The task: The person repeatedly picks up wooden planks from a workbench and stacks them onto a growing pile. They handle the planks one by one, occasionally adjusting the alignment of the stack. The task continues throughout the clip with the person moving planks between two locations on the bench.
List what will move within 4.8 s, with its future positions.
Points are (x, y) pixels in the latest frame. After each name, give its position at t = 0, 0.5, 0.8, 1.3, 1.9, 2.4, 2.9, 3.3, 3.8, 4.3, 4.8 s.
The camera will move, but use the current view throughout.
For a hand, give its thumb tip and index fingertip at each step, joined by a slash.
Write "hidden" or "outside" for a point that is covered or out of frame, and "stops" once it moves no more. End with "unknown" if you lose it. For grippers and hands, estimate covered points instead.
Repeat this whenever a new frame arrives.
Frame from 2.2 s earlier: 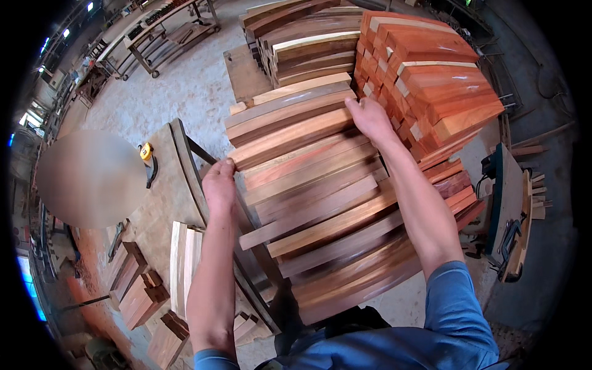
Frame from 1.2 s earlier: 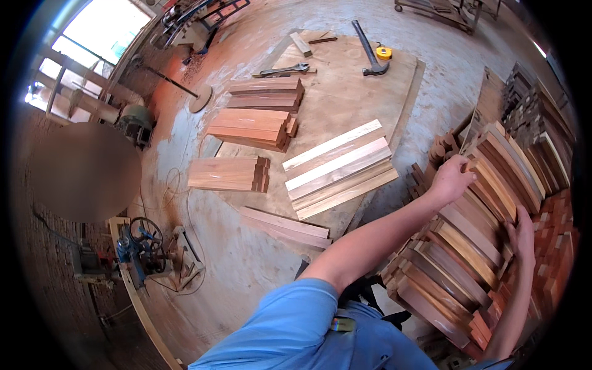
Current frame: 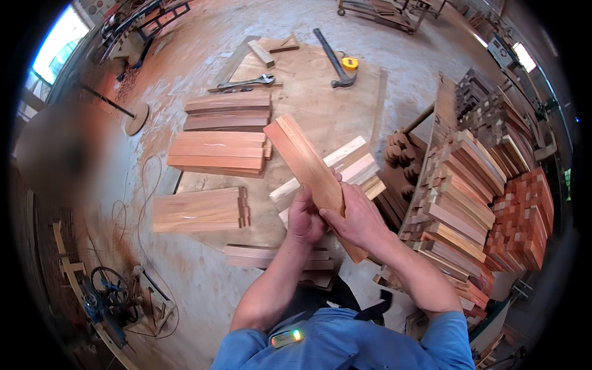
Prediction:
pair of orange wooden planks: (316, 180) (236, 147) (207, 136) (207, 138) (220, 138) stops
brown wooden plank: (477, 170) (477, 170) (477, 170) (477, 170) (477, 170) (477, 170) (477, 170) (477, 170) (476, 168) (477, 171) (452, 188)
left hand: (303, 183)/(327, 169) (242, 161)/(251, 149) (225, 226)/(229, 215) (204, 263)/(206, 253) (239, 233)/(241, 219) (343, 244)/(343, 229) (408, 222)/(403, 208) (451, 202)/(459, 185) (447, 198)/(455, 187) (435, 194)/(449, 182) (429, 202)/(439, 187)
right hand: (323, 212)/(338, 188) (284, 194)/(291, 159) (249, 149)/(251, 128) (242, 151)/(241, 132) (411, 208)/(416, 194) (464, 204)/(470, 192) (467, 200)/(467, 193) (467, 199)/(469, 192) (479, 179)/(487, 171) (487, 181)/(488, 178) (471, 203)/(465, 198)

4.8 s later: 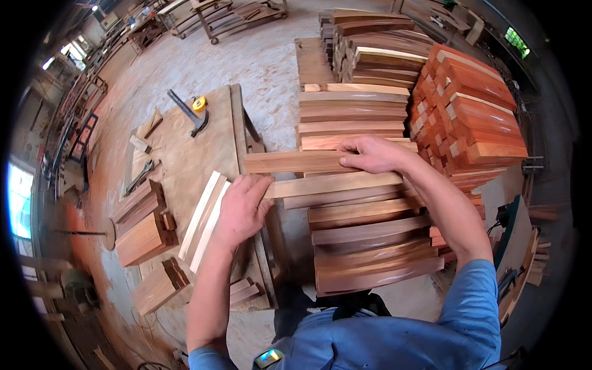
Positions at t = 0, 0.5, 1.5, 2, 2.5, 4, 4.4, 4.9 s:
yellowish tan wooden plank: (328, 184) (277, 222) (234, 291) (186, 220) (205, 170) (208, 181) stops
brown wooden plank: (310, 162) (267, 209) (228, 284) (181, 217) (200, 167) (202, 178) stops
golden yellow wooden plank: (363, 212) (363, 212) (363, 212) (363, 212) (363, 212) (357, 211) (379, 198) (404, 159)
left hand: (271, 202)/(270, 181) (239, 242)/(236, 223) (243, 309)/(220, 282) (191, 254)/(168, 243) (202, 197)/(187, 192) (292, 223)/(295, 216) (290, 236)/(291, 226) (301, 226)/(299, 218)
right hand: (342, 162)/(342, 157) (313, 221)/(307, 197) (251, 281)/(225, 266) (281, 302)/(269, 271) (297, 320)/(299, 297) (395, 214)/(391, 200) (412, 209)/(409, 205) (419, 207)/(420, 196)

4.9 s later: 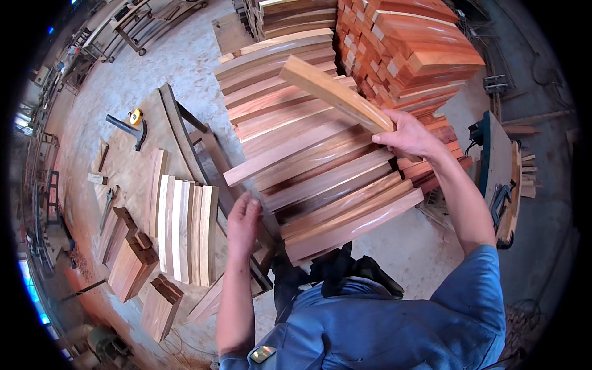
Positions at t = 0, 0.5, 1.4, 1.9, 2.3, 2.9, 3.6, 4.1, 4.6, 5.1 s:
golden yellow wooden plank: (338, 95) (361, 129) (386, 136) (397, 152) (395, 150) (395, 158) (362, 123) (370, 119) (379, 128) (396, 122)
pair of honey-brown wooden planks: (344, 208) (344, 208) (344, 208) (348, 222) (346, 213) (341, 218) (312, 175) (319, 180) (329, 176) (331, 185)
mauve wooden plank: (356, 227) (356, 227) (352, 196) (337, 199) stops
left hand: (256, 200)/(253, 192) (276, 245)/(268, 229) (286, 227)/(285, 210) (280, 233)/(274, 229) (283, 233)/(280, 227) (290, 244)/(279, 228) (254, 201)/(250, 193) (244, 196)/(245, 191) (284, 222)/(278, 195) (306, 207)/(300, 183)
right hand: (373, 140)/(371, 129) (401, 163)/(399, 146) (401, 167)/(400, 159) (409, 183)/(401, 175) (406, 180)/(400, 175) (409, 187)/(404, 177) (372, 143)/(374, 137) (379, 144)/(378, 135) (390, 152)/(386, 148) (410, 146)/(403, 140)

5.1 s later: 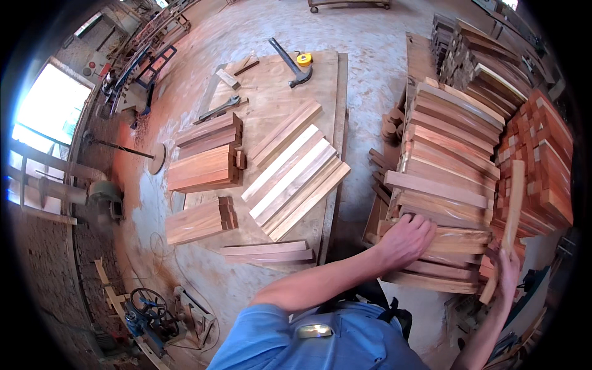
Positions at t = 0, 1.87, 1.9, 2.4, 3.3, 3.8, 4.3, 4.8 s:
golden yellow wooden plank: (510, 227) (456, 226) (453, 225) (406, 252) (422, 220) (418, 210) (435, 216) (435, 223)
pair of honey-brown wooden planks: (444, 238) (300, 119) (304, 118) (299, 125) stops
light brown wooden plank: hidden hidden hidden hidden (415, 278) (460, 250) (454, 241) (444, 240)
left hand: (422, 241)/(430, 220) (293, 132)/(290, 118) (295, 130)/(291, 113) (360, 239)/(381, 216) (365, 254)/(368, 242) (376, 246)/(377, 247) (399, 252)/(393, 260) (401, 266)/(402, 246)
right hand: (503, 251)/(500, 243) (435, 270)/(442, 260) (433, 268)/(441, 258) (418, 274)/(430, 251) (439, 297)/(451, 277) (463, 278)/(453, 275) (458, 255)/(446, 251) (441, 253)/(436, 248)

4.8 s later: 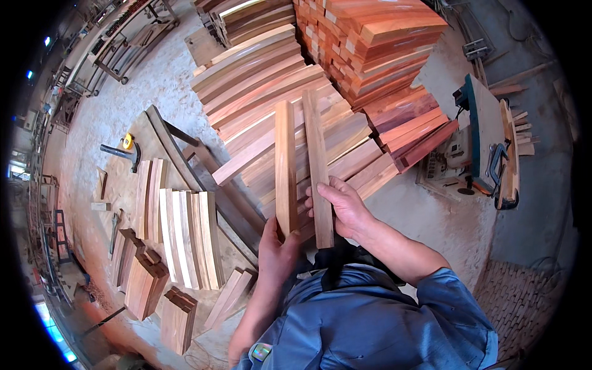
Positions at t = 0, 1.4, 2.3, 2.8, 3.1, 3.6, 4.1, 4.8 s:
golden yellow wooden plank: (286, 171) (335, 160) (321, 168) stops
mauve wooden plank: (340, 169) (340, 169) (328, 183) (327, 187) (327, 187) (339, 201) (353, 220) (360, 203)
pinkish wooden plank: (356, 178) (356, 178) (356, 178) (334, 192) (334, 195) (346, 209) (360, 226) (371, 214)
light brown wooden plank: (318, 168) (415, 179) (387, 136) (387, 135) (411, 136) (439, 143) (455, 159) (437, 162)
left hand: (297, 228)/(285, 212) (277, 201)/(268, 182) (273, 215)/(276, 211) (264, 219)/(269, 226) (273, 239)/(269, 227) (286, 272)/(275, 257) (309, 292)/(301, 257) (305, 277)/(293, 242)
right hand: (319, 185)/(314, 184) (412, 181)/(404, 185) (386, 155)/(386, 145) (388, 162)/(390, 147) (404, 164)/(401, 149) (422, 159)/(417, 142) (428, 180)/(425, 167) (431, 168)/(419, 161)

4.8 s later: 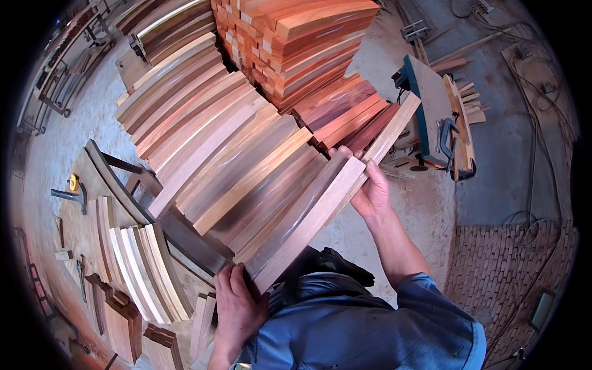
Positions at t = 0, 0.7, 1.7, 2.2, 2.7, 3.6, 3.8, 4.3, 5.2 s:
mauve wooden plank: (298, 213) (282, 210) (265, 183) (234, 179) (245, 178) (268, 177) (273, 178) (242, 192) (242, 224)
pinkish wooden plank: (312, 223) (299, 216) (296, 196) (281, 195) stops
light brown wooden plank: (377, 153) (361, 162) (319, 189) (324, 187) (330, 215) (333, 183) (312, 180) (325, 179) (322, 220)
left hand: (263, 295)/(240, 265) (268, 291)/(238, 260) (277, 263)/(256, 248) (242, 261)/(232, 248) (228, 247)/(218, 231) (282, 264)/(272, 249) (290, 261)/(278, 245) (271, 273)/(258, 258) (260, 309)/(251, 287)
right hand: (371, 161)/(357, 155) (356, 159)/(340, 154) (303, 202)/(296, 193) (312, 186)/(307, 187) (348, 205)/(319, 216) (348, 168)/(315, 179) (320, 169)/(293, 172) (336, 155)/(313, 164) (344, 194)/(306, 203)

